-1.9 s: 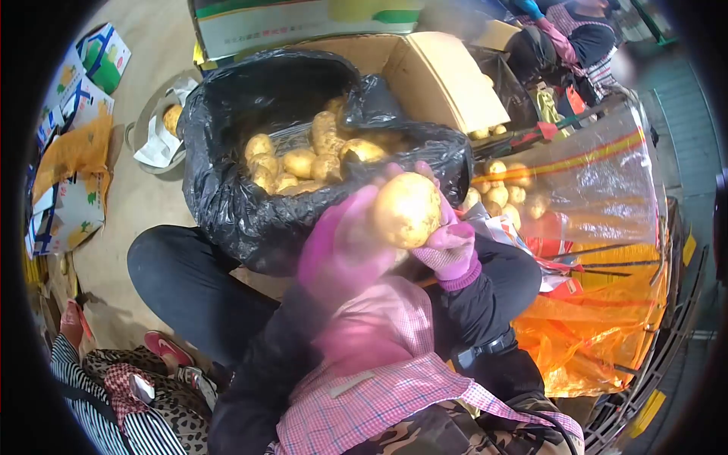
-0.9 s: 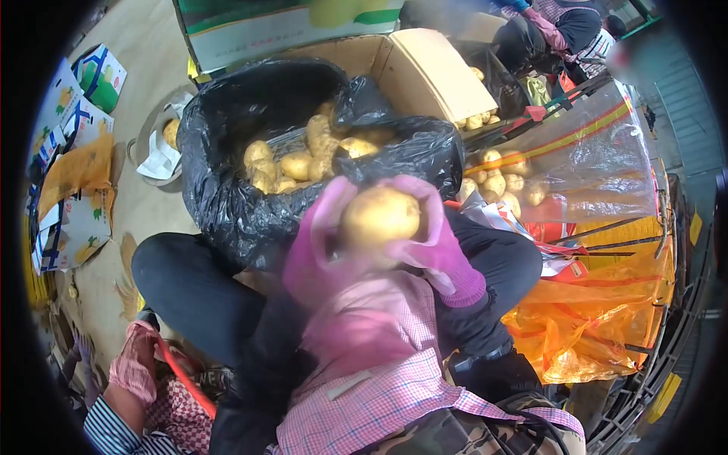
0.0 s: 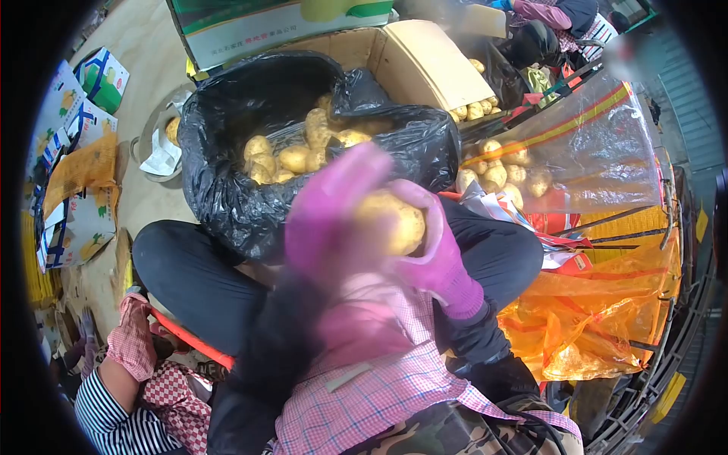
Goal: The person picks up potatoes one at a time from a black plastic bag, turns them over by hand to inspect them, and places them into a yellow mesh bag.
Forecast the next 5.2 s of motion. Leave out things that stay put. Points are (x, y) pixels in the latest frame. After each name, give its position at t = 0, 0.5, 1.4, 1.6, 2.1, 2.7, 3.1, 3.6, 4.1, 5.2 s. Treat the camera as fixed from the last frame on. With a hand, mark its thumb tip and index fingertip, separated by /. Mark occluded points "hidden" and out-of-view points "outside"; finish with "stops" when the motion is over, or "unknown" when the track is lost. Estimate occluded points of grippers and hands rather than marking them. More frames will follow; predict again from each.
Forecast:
yellow potato: (389, 224) (661, 129) hidden hidden hidden hidden hidden hidden hidden hidden
speckled yellow potato: hidden hidden hidden hidden (316, 83) (374, 202) (460, 187) (709, 201) hidden hidden
left hand: (360, 194)/(360, 146) (288, 172)/(290, 151) (274, 160)/(269, 143) (275, 161)/(269, 144) (299, 125)/(287, 104) (343, 194)/(355, 166) (354, 199)/(362, 171) (293, 178)/(296, 150) (290, 195)/(287, 178) (300, 196)/(262, 150)
right hand: (384, 267)/(402, 185) (633, 129)/(675, 125) (323, 107)/(324, 100) (331, 123)/(320, 109) (320, 71)/(313, 68) (404, 225)/(388, 173) (499, 220)/(483, 152) unknown

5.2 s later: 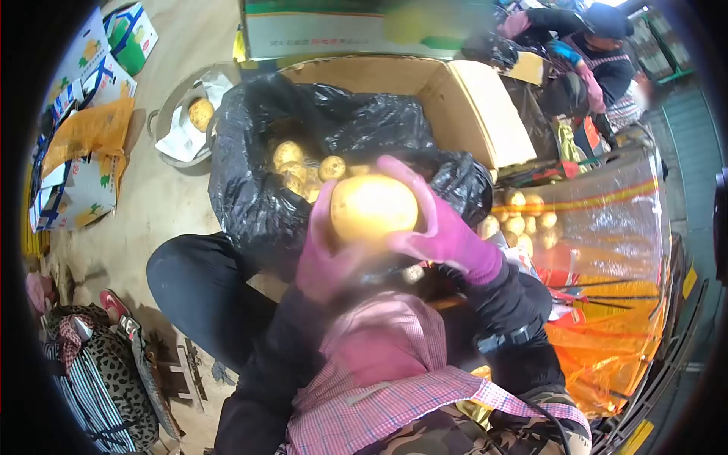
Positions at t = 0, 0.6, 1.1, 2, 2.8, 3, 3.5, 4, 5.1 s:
smooth yellow potato: (374, 209) (415, 259) (412, 266) (436, 274) (453, 283) (445, 283) (467, 294) (500, 337) hidden
left hand: (373, 244)/(332, 180) (401, 296)/(375, 211) (391, 283)/(377, 217) (390, 261)/(398, 224) (415, 301)/(423, 259) (415, 302)/(417, 243) (437, 316)/(442, 253) (462, 334)/(492, 293) (364, 248)/(373, 236)
right hand: (391, 240)/(385, 165) (465, 287)/(439, 241) (454, 296)/(441, 255) (473, 323)/(458, 253) (489, 324)/(474, 253) (476, 332)/(469, 251) (468, 346)/(499, 256) (487, 378)/(524, 303) (487, 356)/(480, 342)

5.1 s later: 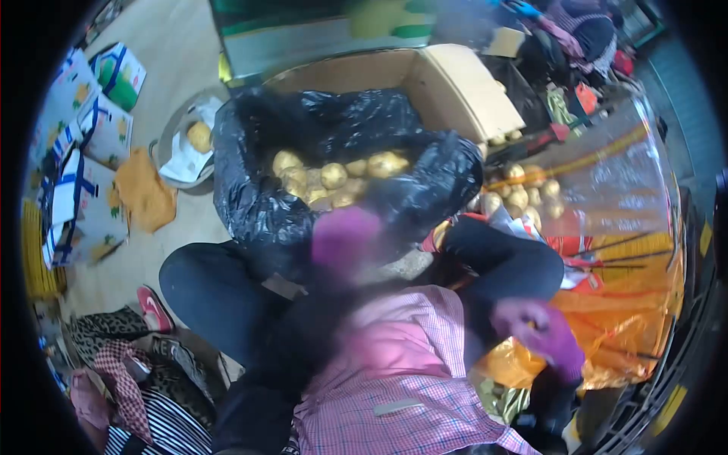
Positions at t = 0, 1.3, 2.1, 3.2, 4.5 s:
oval yellow potato: (387, 165) (360, 142) (443, 259) (434, 264) (425, 247)
left hand: (364, 233)/(371, 219) (389, 242)/(385, 220) (439, 284)/(438, 225) (415, 205)/(457, 205) (430, 250)/(416, 217)
right hand: (506, 328)/(497, 314) (364, 104)/(342, 115) (500, 238)/(444, 221) (450, 282)/(424, 253) (431, 282)/(439, 247)

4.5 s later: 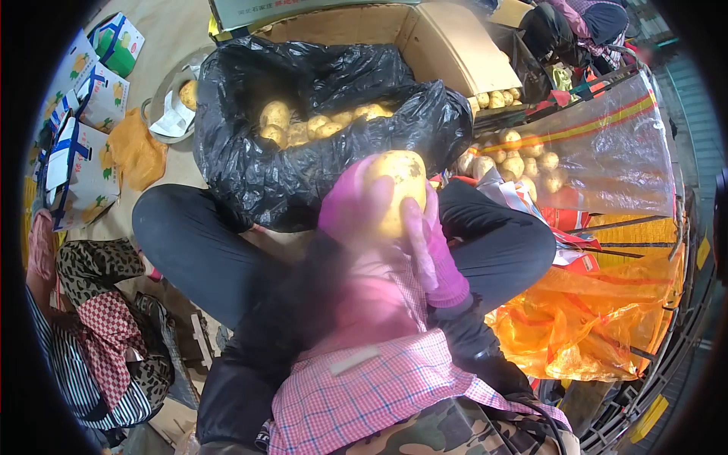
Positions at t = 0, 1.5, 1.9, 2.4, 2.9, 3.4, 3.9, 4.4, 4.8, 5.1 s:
oval yellow potato: (395, 192) (403, 198) (391, 208) (385, 206) (383, 204) (398, 207) (427, 234) (531, 397) hidden hidden
left hand: (392, 190)/(381, 157) (371, 188)/(369, 162) (360, 164)/(365, 146) (370, 184)/(387, 171) (353, 190)/(354, 170) (378, 214)/(379, 169) (339, 205)/(359, 185) (332, 148)/(335, 119) (320, 157)/(331, 136) (326, 168)/(328, 160)
right hand: (397, 227)/(405, 189) (426, 214)/(399, 185) (418, 192)/(376, 201) (406, 215)/(415, 178) (399, 233)/(409, 174) (391, 242)/(409, 175) (406, 267)/(444, 203) (542, 390)/(542, 381) (519, 379)/(504, 374) (339, 100)/(335, 103)

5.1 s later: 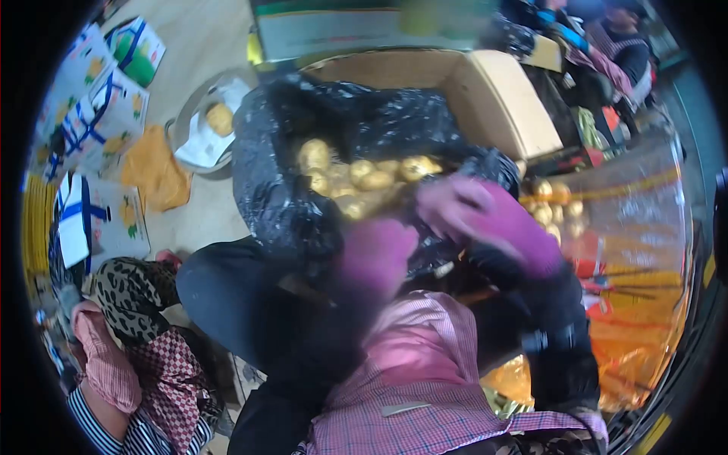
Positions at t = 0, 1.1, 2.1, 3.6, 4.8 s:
large yellow potato: (419, 168) (431, 205) (401, 258) (445, 265) (686, 208)
left hand: (405, 245)/(406, 238) (416, 270)/(420, 248) (403, 272)/(390, 234) (444, 280)/(446, 250) (426, 229)/(429, 196)
right hand: (445, 212)/(430, 201) (476, 235)/(451, 176) (447, 275)/(443, 246) (477, 323)/(508, 248) (687, 212)/(672, 172)

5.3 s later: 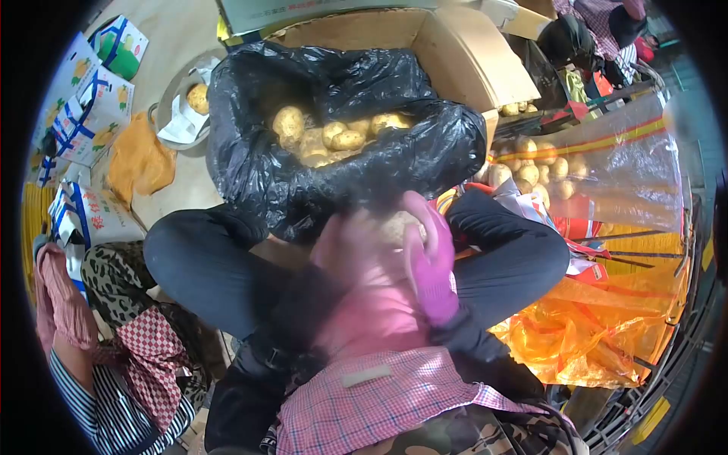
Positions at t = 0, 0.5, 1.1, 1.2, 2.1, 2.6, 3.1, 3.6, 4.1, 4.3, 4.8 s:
large oblong yellow potato: (289, 123) (289, 123) (295, 129) (296, 127) (343, 108) (425, 224) (438, 233) (419, 225) (423, 226) (420, 224) (417, 232)
left hand: (386, 249)/(388, 234) (240, 164)/(256, 139) (239, 156)/(252, 140) (243, 153)/(255, 137) (290, 148)/(281, 123) (396, 197)/(387, 161) (400, 206)/(392, 165) (391, 187)/(388, 160) (389, 197)/(395, 174) (407, 201)/(409, 178) (411, 215)/(399, 172)
right hand: (402, 235)/(408, 204) (365, 129)/(357, 107) (279, 113)/(280, 116) (281, 115)/(280, 117) (346, 128)/(356, 78) (456, 252)/(454, 200) (483, 252)/(457, 211) (431, 265)/(453, 210) (488, 227)/(422, 214) (465, 239)/(420, 211) (455, 219)/(425, 210)

